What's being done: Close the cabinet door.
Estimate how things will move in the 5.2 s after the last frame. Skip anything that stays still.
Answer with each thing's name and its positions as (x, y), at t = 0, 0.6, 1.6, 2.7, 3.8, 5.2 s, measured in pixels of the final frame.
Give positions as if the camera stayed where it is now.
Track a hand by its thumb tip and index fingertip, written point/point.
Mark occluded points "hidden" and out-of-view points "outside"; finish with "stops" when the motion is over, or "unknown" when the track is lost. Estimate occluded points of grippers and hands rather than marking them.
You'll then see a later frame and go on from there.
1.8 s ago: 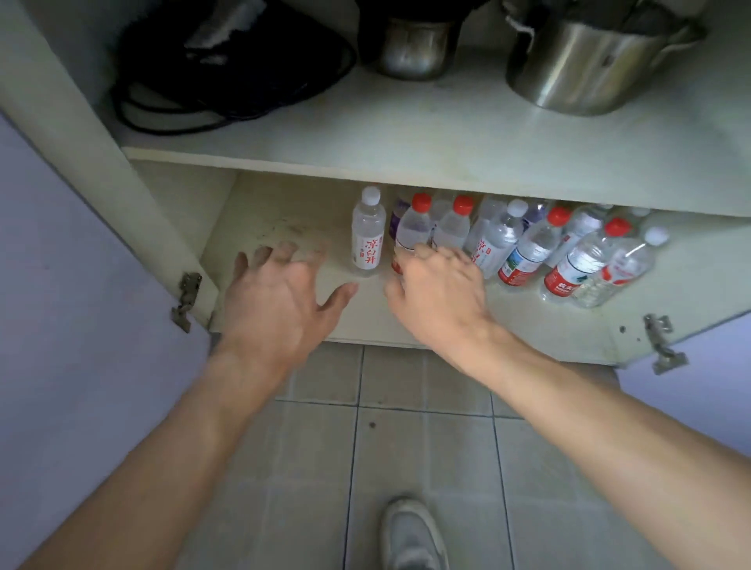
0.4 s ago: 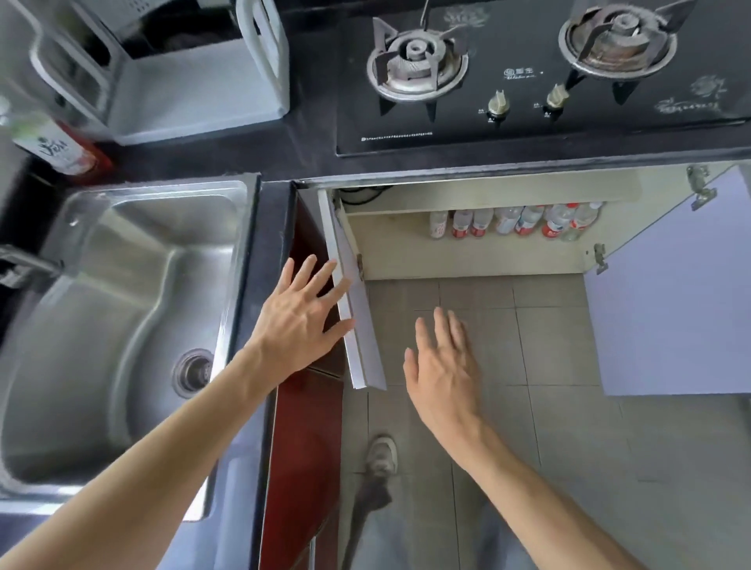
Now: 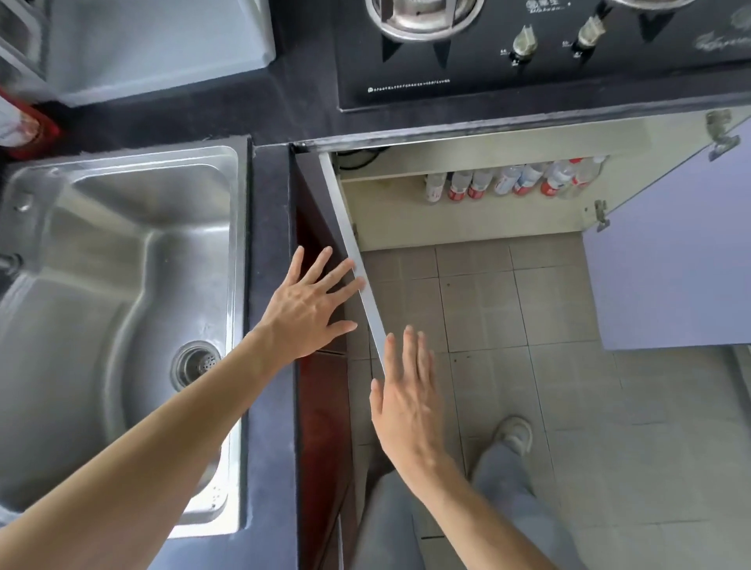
red cabinet door with silver trim: (347, 264) (364, 251) (406, 232) (405, 218) stops
red cabinet door with silver trim: (675, 259) (675, 259) (675, 259) (675, 259) (675, 259) outside
left hand: (357, 321)/(362, 274) (382, 317)/(390, 268) (488, 232)/(468, 185) (629, 285)/(571, 238) outside outside
right hand: (381, 377)/(397, 333) (389, 367)/(421, 326) (514, 243)/(525, 200) (664, 257)/(664, 200) outside outside

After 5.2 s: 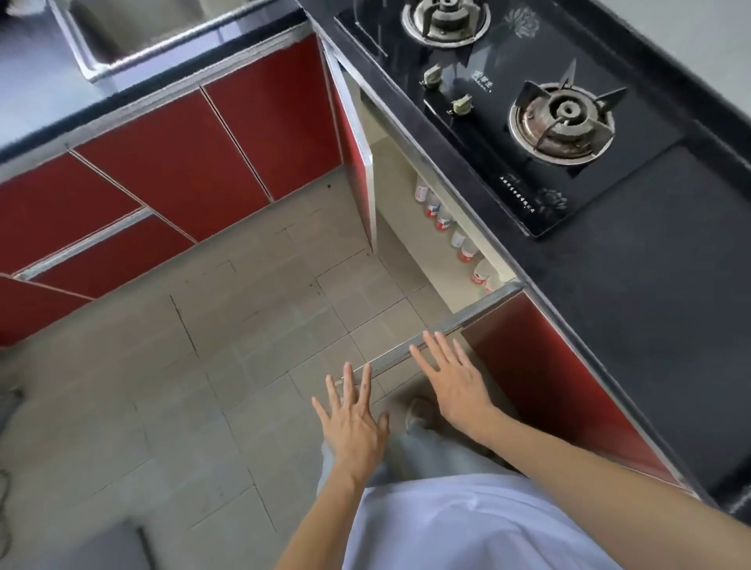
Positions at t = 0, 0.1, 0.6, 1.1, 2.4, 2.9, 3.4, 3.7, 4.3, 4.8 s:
red cabinet door with silver trim: (354, 150) (354, 150) (354, 150) (354, 150) (354, 150) (354, 150) (354, 150) (354, 150) (364, 140) (367, 137)
red cabinet door with silver trim: (432, 344) (431, 344) (428, 326) (423, 292) (447, 250) (432, 239) (432, 239) (432, 239) (436, 228) (439, 222)
left hand: (387, 403)/(365, 361) (388, 408)/(366, 363) (380, 377)/(357, 332) (360, 296)/(351, 261) (373, 206)/(395, 179) (319, 175)/(334, 156) (338, 187)/(356, 163) (346, 195)/(361, 165) (363, 192)/(376, 160) (379, 184)/(391, 154)
right hand: (444, 388)/(418, 338) (445, 385)/(417, 337) (431, 358)/(401, 315) (388, 311)/(396, 267) (396, 218)/(426, 201) (354, 181)/(346, 207) (357, 210)/(378, 203) (363, 209)/(381, 194) (378, 200)/(395, 188) (397, 185)/(415, 170)

